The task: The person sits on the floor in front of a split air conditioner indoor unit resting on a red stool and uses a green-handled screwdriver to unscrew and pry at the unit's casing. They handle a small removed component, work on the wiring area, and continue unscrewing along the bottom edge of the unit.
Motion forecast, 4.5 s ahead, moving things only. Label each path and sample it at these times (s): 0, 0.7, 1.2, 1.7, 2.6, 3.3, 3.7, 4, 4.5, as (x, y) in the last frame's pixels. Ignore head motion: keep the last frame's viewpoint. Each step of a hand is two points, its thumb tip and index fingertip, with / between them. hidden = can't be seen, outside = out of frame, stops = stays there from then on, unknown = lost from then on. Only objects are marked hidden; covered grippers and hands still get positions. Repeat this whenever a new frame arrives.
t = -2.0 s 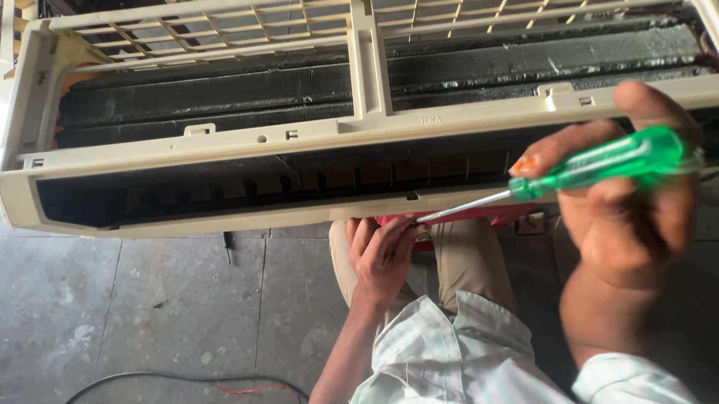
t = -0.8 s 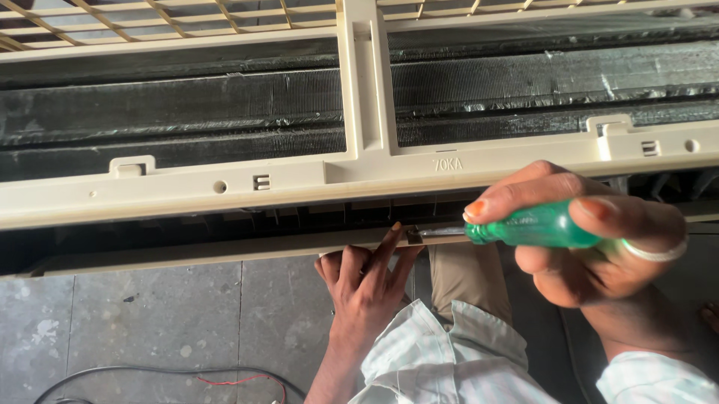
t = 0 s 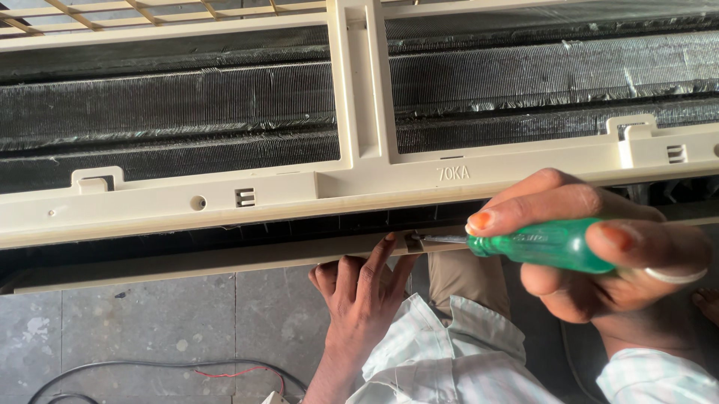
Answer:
green-handled screwdriver: (534, 244) (442, 282) (448, 262) (451, 252) (450, 246) (447, 264) (456, 276) (453, 263) (449, 218)
left hand: (408, 258)/(385, 237) (405, 256)/(388, 232) (428, 249)/(413, 226) (436, 250)/(404, 230) (434, 251)/(401, 228) (436, 253)/(403, 231) (439, 255)/(409, 225) (438, 254)/(410, 224) (436, 247)/(407, 231)
right hand: (541, 277)/(598, 249) (454, 321)/(461, 299) (428, 285)/(449, 251) (439, 268)/(447, 222) (441, 274)/(451, 230) (451, 261)/(472, 257) (465, 284)/(496, 259) (458, 261)/(490, 252) (476, 203)/(462, 195)

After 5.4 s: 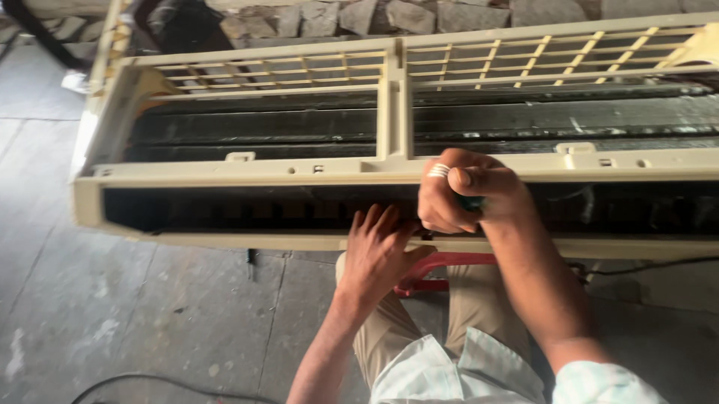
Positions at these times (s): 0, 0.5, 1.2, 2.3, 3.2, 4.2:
green-handled screwdriver: (466, 202) (461, 195) (452, 211) (434, 224) hidden (435, 224)
left hand: (431, 251)/(415, 223) (429, 252)/(410, 233) (429, 255)/(407, 243) (432, 249)/(410, 219) (410, 242)/(405, 236) (422, 303)/(421, 288)
right hand: (468, 177)/(477, 224) (448, 161)/(467, 205) (458, 178)/(455, 225) (419, 161)/(439, 202) (435, 169)/(432, 218) (432, 209)/(427, 235)

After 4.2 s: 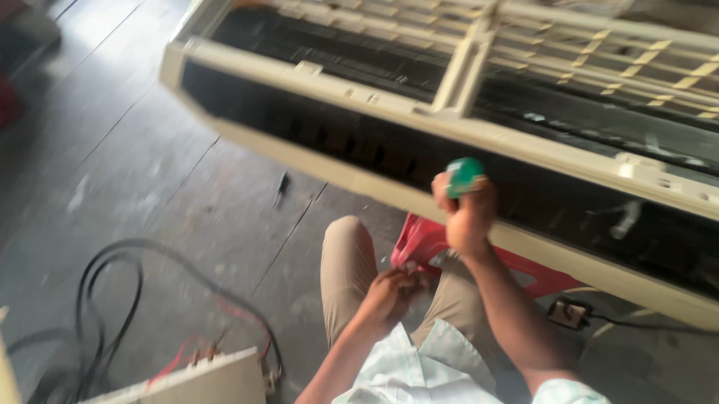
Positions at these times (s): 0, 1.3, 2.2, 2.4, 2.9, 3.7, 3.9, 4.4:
green-handled screwdriver: (461, 181) (380, 213) (349, 191) (326, 185) (283, 129) (213, 74) (232, 80) (219, 69)
small metal screw: hidden hidden (293, 190) (282, 197) (242, 168) hidden hidden hidden
left hand: (419, 268)/(425, 254) (336, 221)/(349, 223) (284, 190)/(298, 185) (278, 199)/(287, 194) (246, 175)/(237, 162) (241, 138)/(210, 104) (246, 145)/(219, 111) (243, 144)/(215, 114)
right hand: (463, 162)/(449, 193) (409, 210)/(397, 202) (347, 197)/(348, 182) (330, 196)/(337, 158) (282, 142)/(282, 120) (211, 89)/(210, 63) (231, 95)/(230, 67) (218, 82)/(218, 58)

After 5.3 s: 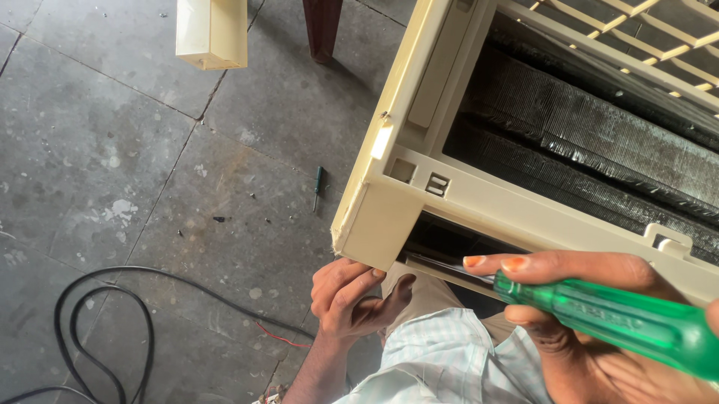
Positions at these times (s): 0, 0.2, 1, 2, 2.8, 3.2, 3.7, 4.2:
green-handled screwdriver: (573, 304) (558, 302) (556, 291) (696, 370) outside (718, 365) (700, 321) (690, 324)
small metal screw: hidden hidden hidden hidden hidden hidden (413, 273) (439, 273)
left hand: (411, 274)/(377, 268) (410, 272)/(377, 262) (410, 273)/(380, 251) (419, 246)/(422, 236) (392, 242)/(398, 231) (387, 267)/(395, 247) (420, 280)/(404, 286) (435, 280)/(435, 267)
right hand: (543, 293)/(533, 273) (524, 297)/(520, 288) (517, 305)/(520, 266) (678, 373)/(708, 351) (687, 387)/outside (683, 368)/outside outside (712, 338)/outside

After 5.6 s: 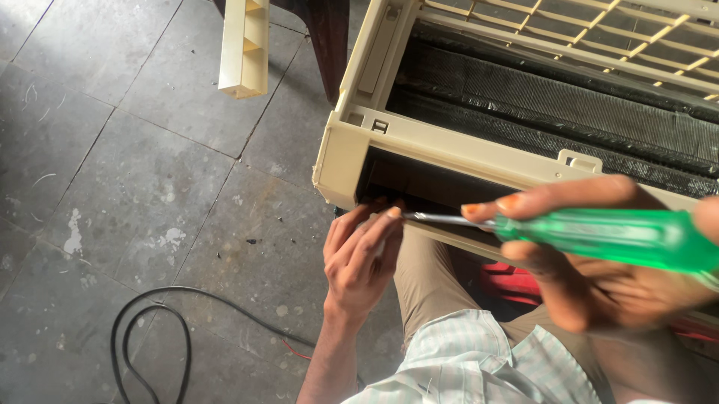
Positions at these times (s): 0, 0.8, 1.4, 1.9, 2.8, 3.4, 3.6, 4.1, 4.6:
green-handled screwdriver: (556, 230) (510, 194) (467, 181) (460, 187) (450, 188) (392, 174) (388, 183) (391, 202) (383, 187)
small metal screw: (400, 214) (386, 207) hidden hidden hidden hidden hidden hidden hidden
left hand: (398, 224)/(393, 211) (396, 216)/(361, 214) (414, 232)/(366, 218) (417, 238)/(368, 225) (416, 237)/(369, 226) (400, 209)/(363, 197) (403, 208)/(369, 186) (396, 212)/(399, 195) (403, 243)/(398, 206)
right hand: (530, 238)/(608, 184) (484, 202)/(530, 143) (447, 199)/(487, 141) (435, 199)/(444, 173) (459, 220)/(505, 137) (413, 179)/(409, 137) (391, 179)/(380, 134) (365, 183)/(370, 133) (369, 179)/(326, 119)

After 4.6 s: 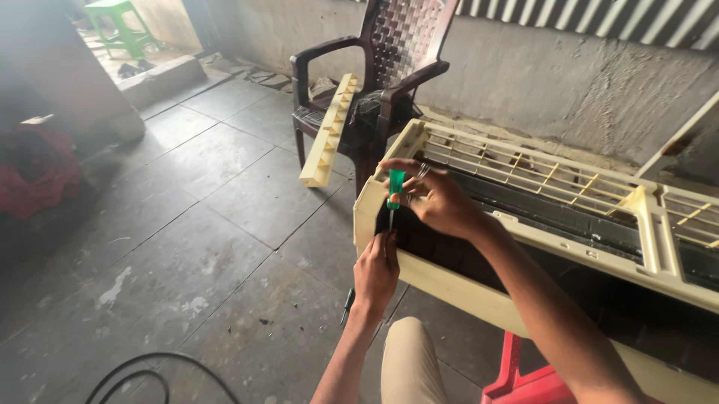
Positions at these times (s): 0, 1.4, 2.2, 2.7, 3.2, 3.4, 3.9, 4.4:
green-handled screwdriver: (394, 195) (397, 201) (385, 204) (397, 220) (404, 199) (409, 196) (411, 200) (408, 202)
left hand: (401, 207)/(401, 196) (437, 219)/(409, 191) (418, 217)/(383, 187) (403, 232)/(395, 217) (399, 239)/(394, 223) (397, 257)/(376, 226) (384, 268)/(367, 227) (384, 270)/(368, 230)
right hand: (388, 192)/(375, 156) (366, 179)/(360, 135) (367, 193)/(361, 154) (397, 209)/(391, 183) (402, 211)/(411, 169) (403, 208)/(415, 169) (404, 213)/(416, 174) (401, 215)/(414, 174)

